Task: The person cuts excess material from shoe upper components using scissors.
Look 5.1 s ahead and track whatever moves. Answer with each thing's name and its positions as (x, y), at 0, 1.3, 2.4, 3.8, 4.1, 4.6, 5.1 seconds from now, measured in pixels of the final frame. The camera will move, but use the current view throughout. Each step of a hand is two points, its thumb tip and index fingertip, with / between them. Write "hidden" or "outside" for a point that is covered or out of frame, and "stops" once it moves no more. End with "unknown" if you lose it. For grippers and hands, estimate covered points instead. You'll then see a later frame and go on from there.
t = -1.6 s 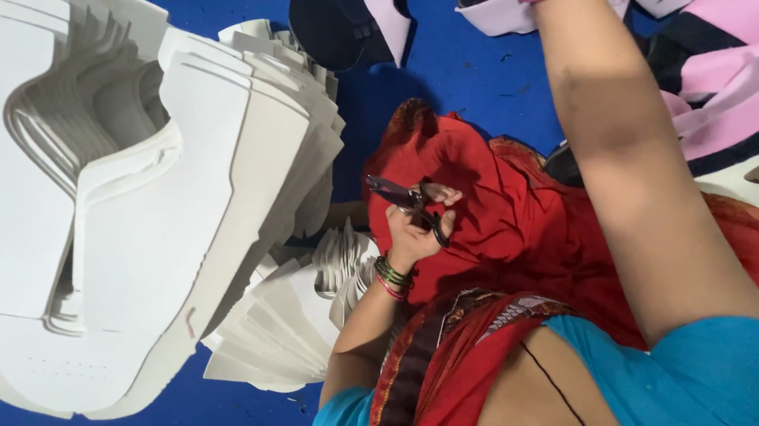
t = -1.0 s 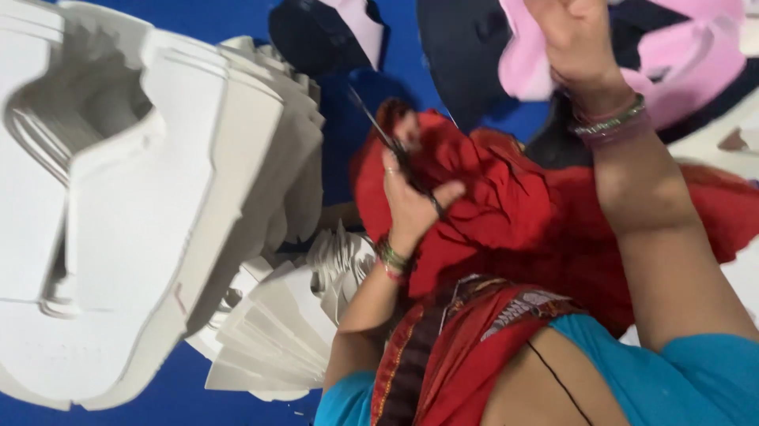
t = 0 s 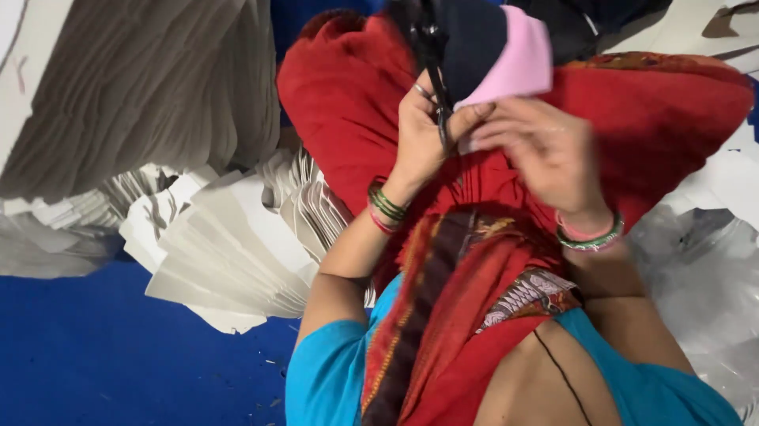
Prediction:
large metal scissors with black handles: (431, 50) (524, 54) outside (379, 6) stops
pink and navy shoe upper: (492, 53) (547, 120) (578, 104) (560, 78) (544, 82) (532, 82) (545, 74)
left hand: (483, 112)/(461, 74) (529, 119)/(523, 83) (460, 5)/outside (479, 44)/(466, 69) (483, 57)/(485, 37) (508, 91)/(479, 39) (470, 86)/(468, 68)
right hand: (506, 147)/(508, 105) (610, 49)/(607, 60) (639, 102)/(640, 102) (542, 137)/(582, 111) (571, 103)/(586, 90) (561, 130)/(563, 122) (577, 123)/(580, 95)

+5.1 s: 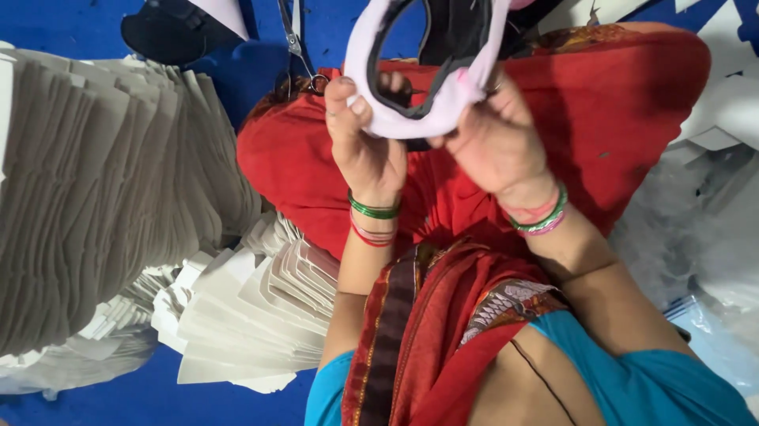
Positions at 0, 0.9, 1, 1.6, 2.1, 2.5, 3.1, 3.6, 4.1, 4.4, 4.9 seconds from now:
large metal scissors with black handles: (294, 47) (294, 47) (294, 47) (273, 40) (291, 25) (311, 46) (360, 66) (373, 172) (400, 156) (404, 152) (411, 152)
pink and navy shoe upper: hidden hidden hidden outside outside (495, 65) (557, 81) (629, 77) (605, 80) (605, 79) (613, 76)
right hand: (471, 109)/(465, 80) (485, 62)/(496, 61) (477, 63)/(488, 60) outside outside (543, 86)/(511, 57) (531, 135)/(503, 95) (608, 95)/(586, 60) (562, 116)/(578, 74) (553, 114)/(567, 73) (548, 112)/(570, 70)

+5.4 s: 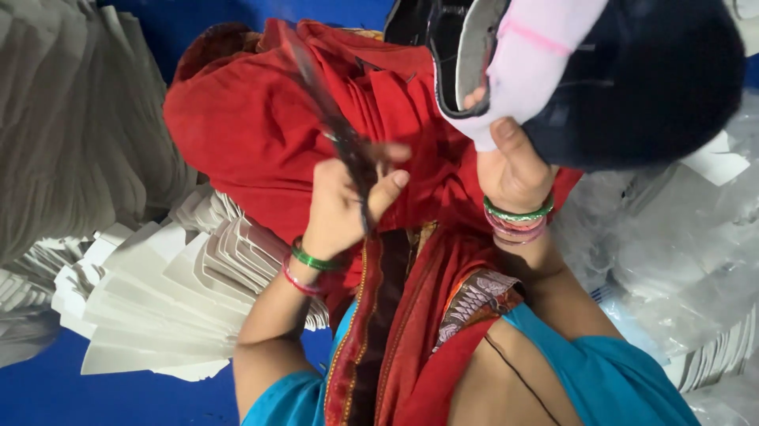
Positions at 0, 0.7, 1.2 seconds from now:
large metal scissors with black handles: (344, 136) (428, 134) (245, 131)
pink and navy shoe upper: (569, 73) (430, 157) (496, 96)
left hand: (406, 178)/(404, 166) (418, 159)/(422, 120) (372, 151)/(325, 97)
right hand: (503, 120)/(511, 75) (478, 103)/(459, 93) (552, 103)/(504, 64)

